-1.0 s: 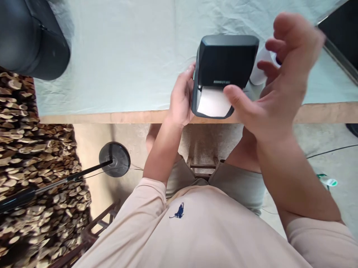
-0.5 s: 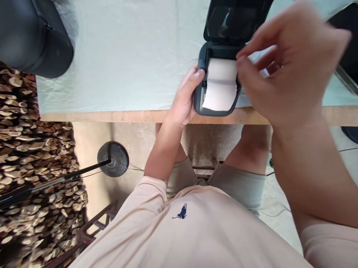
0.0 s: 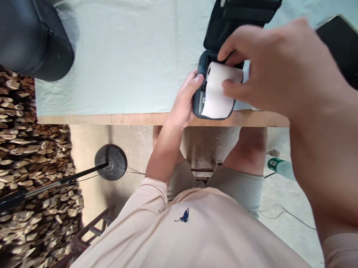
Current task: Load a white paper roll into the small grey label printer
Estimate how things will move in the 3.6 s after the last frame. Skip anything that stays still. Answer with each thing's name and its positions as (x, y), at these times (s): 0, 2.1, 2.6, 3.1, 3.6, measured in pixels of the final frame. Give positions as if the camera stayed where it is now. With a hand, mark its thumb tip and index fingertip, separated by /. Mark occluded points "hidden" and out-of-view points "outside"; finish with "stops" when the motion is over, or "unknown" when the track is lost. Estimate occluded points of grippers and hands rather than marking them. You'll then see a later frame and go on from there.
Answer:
small grey label printer: (218, 83) (213, 87) stops
thin white paper roll with wide core: (223, 82) hidden (237, 65) (225, 70) (221, 76)
left hand: (202, 74)/(213, 58) (203, 78)/(213, 71) (203, 79)/(215, 73) (201, 77)/(210, 73) (204, 78)/(212, 74)

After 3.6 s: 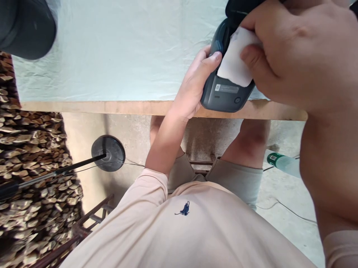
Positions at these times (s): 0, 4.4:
small grey label printer: (228, 71) (237, 67)
thin white paper roll with wide core: (239, 54) (225, 103)
left hand: (219, 55)/(230, 49) (219, 68)/(234, 34)
right hand: (249, 50)/(245, 33) (243, 84)/(266, 14)

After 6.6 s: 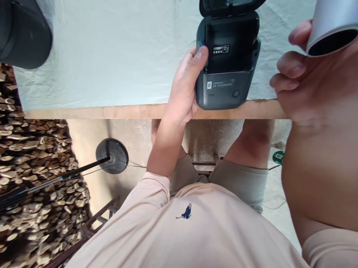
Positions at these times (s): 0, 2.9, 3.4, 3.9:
thin white paper roll with wide core: (334, 28) (262, 65) stops
thick white paper roll with narrow core: hidden (228, 62) (228, 80) (227, 97)
left hand: (205, 48)/(218, 48) (207, 71)/(223, 44) unknown
right hand: outside/(301, 23) (270, 43)/(258, 19) unknown

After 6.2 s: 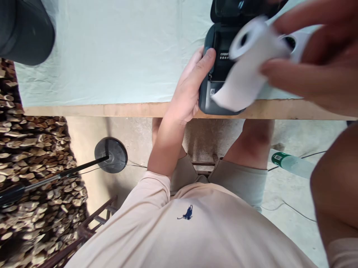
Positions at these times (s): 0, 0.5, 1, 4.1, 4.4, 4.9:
small grey label printer: (225, 69) (231, 67) (233, 64) (234, 61) (233, 63) (231, 62)
thin white paper roll with wide core: (294, 46) (294, 46) (294, 46) (268, 19) (254, 52) (234, 55)
thick white paper roll with narrow core: hidden hidden (335, 44) hidden outside outside
left hand: (211, 53)/(236, 51) (213, 48)/(239, 39) (215, 45)/(241, 44) (222, 43)/(240, 34) (218, 51)/(239, 36) (199, 34)/(209, 33)

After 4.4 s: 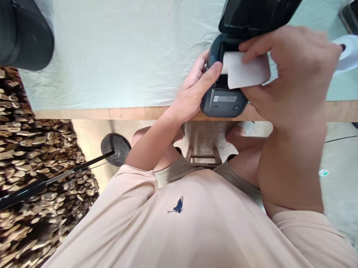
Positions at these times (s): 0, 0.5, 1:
small grey label printer: (227, 76) (227, 69) (236, 73)
thin white paper roll with wide core: (245, 69) (227, 70) (237, 78)
left hand: (213, 66)/(232, 52) (195, 46)/(205, 40) (228, 93)/(212, 26)
right hand: (247, 76)/(244, 60) (238, 98)/(231, 74) unknown

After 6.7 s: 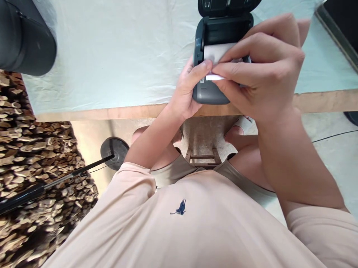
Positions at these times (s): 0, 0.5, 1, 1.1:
small grey label printer: (219, 60) (220, 63) (225, 65) (228, 60)
thick white paper roll with narrow core: (219, 57) (220, 68) (227, 72) (226, 71)
left hand: (210, 59)/(223, 57) (210, 70)/(221, 46) (215, 80)/(221, 53) (213, 82)/(218, 55)
right hand: (218, 89)/(212, 77) (258, 48)/outside unknown

